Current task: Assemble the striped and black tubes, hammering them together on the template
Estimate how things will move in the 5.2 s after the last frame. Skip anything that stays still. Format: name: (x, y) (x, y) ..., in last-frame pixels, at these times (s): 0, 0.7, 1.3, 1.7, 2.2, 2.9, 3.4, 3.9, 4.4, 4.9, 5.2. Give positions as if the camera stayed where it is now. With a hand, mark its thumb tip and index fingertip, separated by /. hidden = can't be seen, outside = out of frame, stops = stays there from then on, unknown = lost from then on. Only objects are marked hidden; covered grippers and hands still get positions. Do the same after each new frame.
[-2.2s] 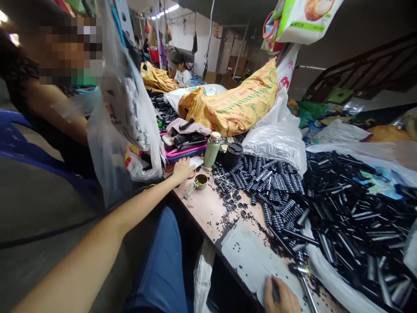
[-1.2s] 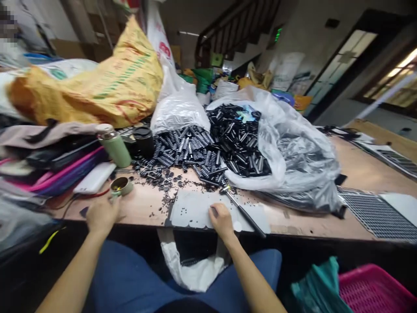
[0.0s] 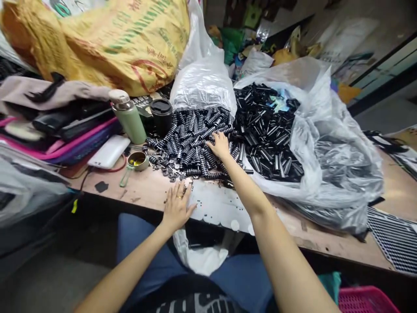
hammer with black handle: (276, 239) (276, 239) (276, 239) (276, 239) (276, 239) (276, 239) (276, 239) (276, 239) (276, 239) (262, 229) (249, 237)
striped tube: hidden (220, 205) (220, 205) (220, 205) (220, 205) (202, 197) (205, 224) (217, 238) (227, 224) (223, 215) (222, 215)
black tube: hidden (230, 186) (233, 185) (217, 220) (219, 225) (223, 218) (220, 220) (215, 221) (224, 215) (221, 208) (221, 207)
left hand: (193, 204)/(190, 186) (196, 177)/(192, 176) (201, 200)/(199, 189) (217, 226)/(217, 225) (217, 229)/(222, 226) (207, 193)/(208, 184) (208, 199)/(211, 194) (217, 204)/(218, 206) (221, 216)/(226, 204) (213, 210)/(221, 205) (222, 220)/(223, 204)
right hand: (206, 142)/(212, 135) (237, 204)/(237, 198) (232, 193)/(231, 192) (219, 233)/(226, 207) (234, 226)/(216, 215) (216, 226)/(230, 204) (212, 239)/(229, 201) (205, 242)/(218, 203) (216, 223)/(227, 201) (256, 228)/(252, 233) (245, 236)/(244, 243)

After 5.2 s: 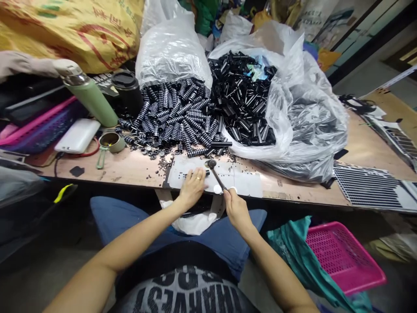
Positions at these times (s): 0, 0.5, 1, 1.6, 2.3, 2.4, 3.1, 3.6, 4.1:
hammer with black handle: (222, 184) (221, 180) (248, 176) (251, 182) stops
striped tube: (201, 174) (198, 173) (208, 196) hidden hidden hidden hidden hidden hidden
black tube: (204, 173) (203, 171) (211, 195) hidden hidden hidden hidden hidden hidden
striped tube: (197, 153) (197, 153) (197, 153) (197, 153) (200, 153) (200, 153) (193, 177) (198, 187) (206, 180)
left hand: (206, 183)/(206, 170) (203, 180)/(207, 170) (209, 195)/(218, 189) (204, 186)/(205, 179) (205, 153)/(207, 144) (205, 153)/(207, 142) (196, 162)/(200, 159) (203, 170)/(205, 171) (210, 179)/(209, 168)
right hand: (225, 191)/(225, 197) (221, 190)/(222, 195) (249, 175)/(253, 176) (219, 177)/(211, 179) (207, 187)/(220, 164) (207, 188)/(219, 166) (196, 200)/(207, 162) (193, 203)/(202, 167) (198, 190)/(208, 165)

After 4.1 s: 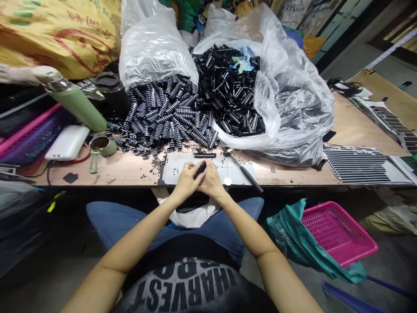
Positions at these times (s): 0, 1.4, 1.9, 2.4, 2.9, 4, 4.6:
hammer with black handle: (245, 171) (221, 171) (232, 166) (236, 170) (240, 174) (240, 174) (238, 170)
striped tube: hidden hidden (176, 131) hidden hidden (192, 176) (197, 169)
black tube: hidden hidden hidden (197, 150) (201, 155) (196, 172) (201, 168)
left hand: (203, 171)/(202, 161) (198, 174)/(202, 168) (180, 133)/(179, 128) unknown
right hand: (193, 183)/(200, 158) (225, 177)/(226, 182) (229, 161)/(231, 157) (197, 163)/(196, 135) (196, 160)/(202, 150) (189, 190)/(194, 154) (233, 170)/(237, 169)

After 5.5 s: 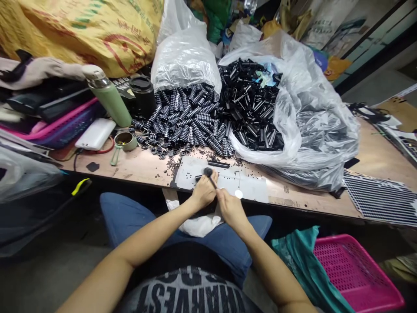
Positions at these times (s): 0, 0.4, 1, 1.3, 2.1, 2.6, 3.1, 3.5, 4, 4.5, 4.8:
hammer with black handle: (218, 191) (255, 181) (256, 190) stops
striped tube: (201, 178) (203, 195) (206, 223) stops
short stack of striped tube rings: hidden hidden hidden (193, 158) (194, 172) (205, 176) (171, 168) (174, 169) (169, 168) (152, 169) (151, 169)
left hand: (215, 185)/(217, 175) (201, 167)/(200, 156) (190, 156)/(193, 156) (192, 163)/(194, 158) (194, 166)/(192, 174) (204, 180)/(209, 173) (172, 167)/(175, 167) (176, 171)/(178, 169) (173, 171)/(171, 161) (156, 165)/(159, 168) (157, 165)/(159, 168)
right hand: (218, 191)/(217, 197) (253, 180)/(255, 185) (235, 182)/(236, 182) (217, 185)/(218, 185) (194, 183)/(198, 166) (210, 175)/(204, 172) (181, 154)/(179, 152) (178, 162)/(179, 158) (175, 170)/(168, 166) (173, 153)/(174, 154) (165, 155)/(167, 157)

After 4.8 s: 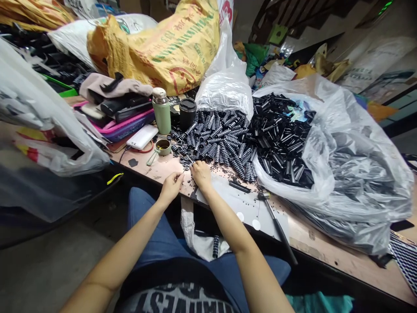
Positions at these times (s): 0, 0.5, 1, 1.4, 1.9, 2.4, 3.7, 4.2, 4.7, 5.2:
short stack of striped tube rings: (178, 177) (181, 179) (198, 182) (198, 182) (189, 182) (192, 181) hidden (194, 179) (197, 182) (201, 184)
left hand: (184, 175)/(184, 178) (187, 177)/(187, 177) (198, 185)/(199, 183) (199, 186)/(200, 183) (195, 182)/(193, 178) (198, 180)/(198, 180) unknown

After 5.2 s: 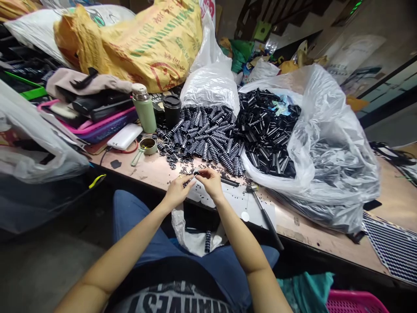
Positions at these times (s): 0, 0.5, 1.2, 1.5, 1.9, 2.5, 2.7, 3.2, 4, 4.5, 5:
short stack of striped tube rings: (188, 181) (177, 174) (183, 180) (188, 182) (186, 183) (178, 174) (181, 176) (180, 166) (186, 173) (202, 179) (202, 178)
left hand: (194, 181)/(195, 176) (183, 174)/(183, 170) (190, 179)/(191, 176) (194, 182)/(195, 175) (191, 182)/(192, 174) (182, 175)/(183, 170) (186, 176)/(186, 170) (183, 170)/(183, 162) (190, 174)/(191, 168) (206, 180)/(207, 170) (209, 179)/(208, 173)
right hand: (195, 176)/(197, 172) (188, 160)/(187, 156) (198, 176)/(199, 177) (196, 172)/(195, 176) (192, 176)/(192, 176) (187, 165)/(186, 161) (187, 173)/(186, 168) (190, 166)/(186, 161) (192, 172)/(189, 168) (210, 181)/(204, 176) (223, 184)/(222, 180)

